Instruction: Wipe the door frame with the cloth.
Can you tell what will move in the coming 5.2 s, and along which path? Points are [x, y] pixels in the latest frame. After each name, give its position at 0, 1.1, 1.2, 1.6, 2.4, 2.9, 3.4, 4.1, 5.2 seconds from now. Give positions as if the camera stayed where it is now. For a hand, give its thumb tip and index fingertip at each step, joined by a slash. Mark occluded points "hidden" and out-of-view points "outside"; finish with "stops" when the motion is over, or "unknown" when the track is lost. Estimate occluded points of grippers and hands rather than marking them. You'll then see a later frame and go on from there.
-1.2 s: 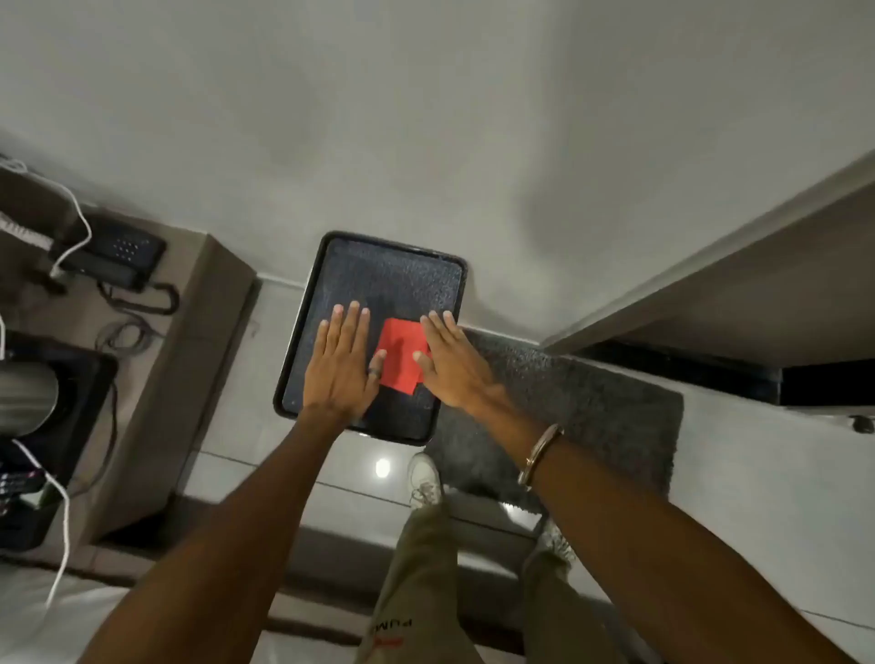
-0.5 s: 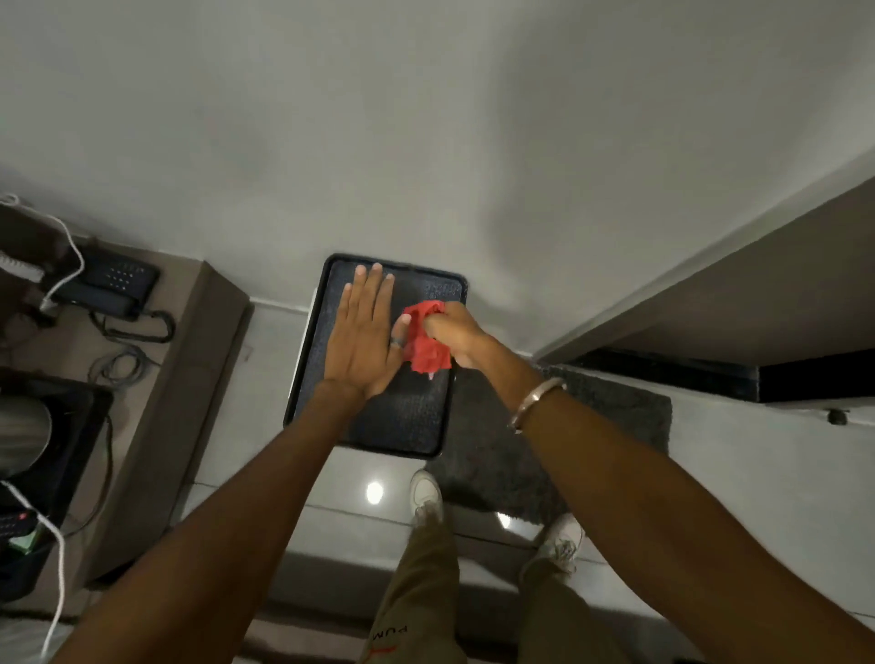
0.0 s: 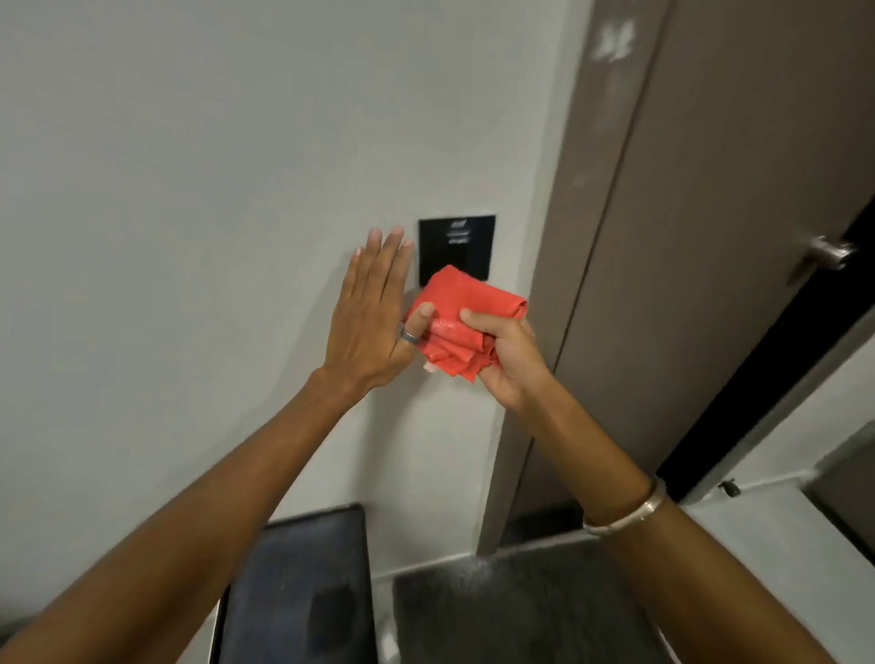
red cloth: [465, 322] [624, 126] [612, 136] [634, 81] outside outside outside outside hidden
left hand: [426, 297]/[400, 244] [535, 46]/outside [533, 47]/outside [529, 45]/outside outside outside outside outside unknown
right hand: [457, 317]/[457, 303] [557, 173]/[596, 108] [550, 174]/[585, 108] [566, 116]/[611, 41] outside outside outside outside unknown

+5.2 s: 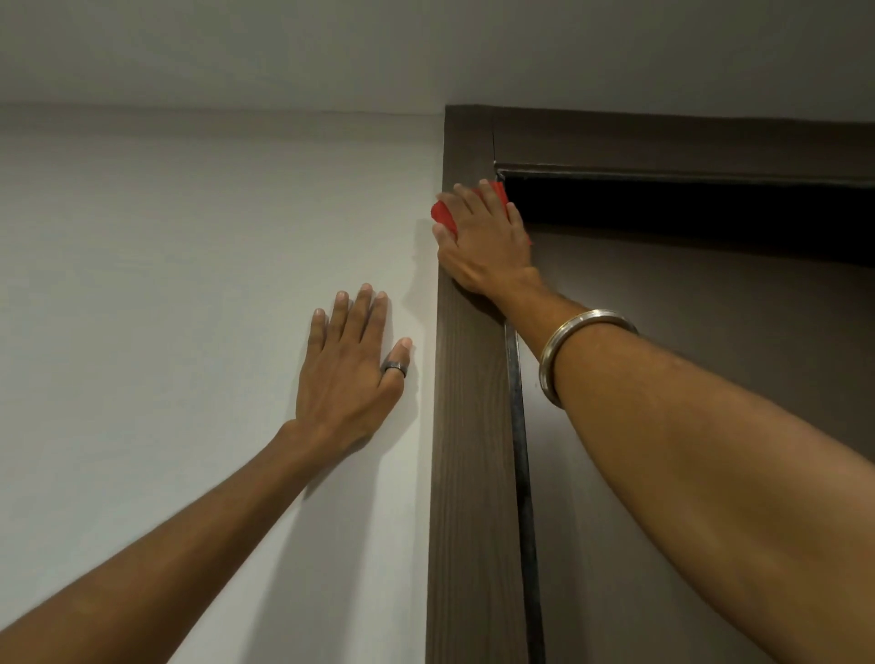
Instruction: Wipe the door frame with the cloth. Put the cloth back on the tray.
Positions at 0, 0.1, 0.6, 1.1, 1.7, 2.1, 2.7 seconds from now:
red cloth: [472, 208] [471, 197] [483, 264] [477, 253] [484, 422] outside hidden
left hand: [401, 346]/[375, 289] [402, 343]/[377, 287] [420, 407]/[392, 344] [408, 394]/[384, 331] [396, 584]/[369, 495] outside unknown
right hand: [441, 228]/[449, 195] [441, 215]/[450, 183] [440, 282]/[457, 242] [433, 265]/[451, 228] [421, 453]/[453, 391] outside unknown

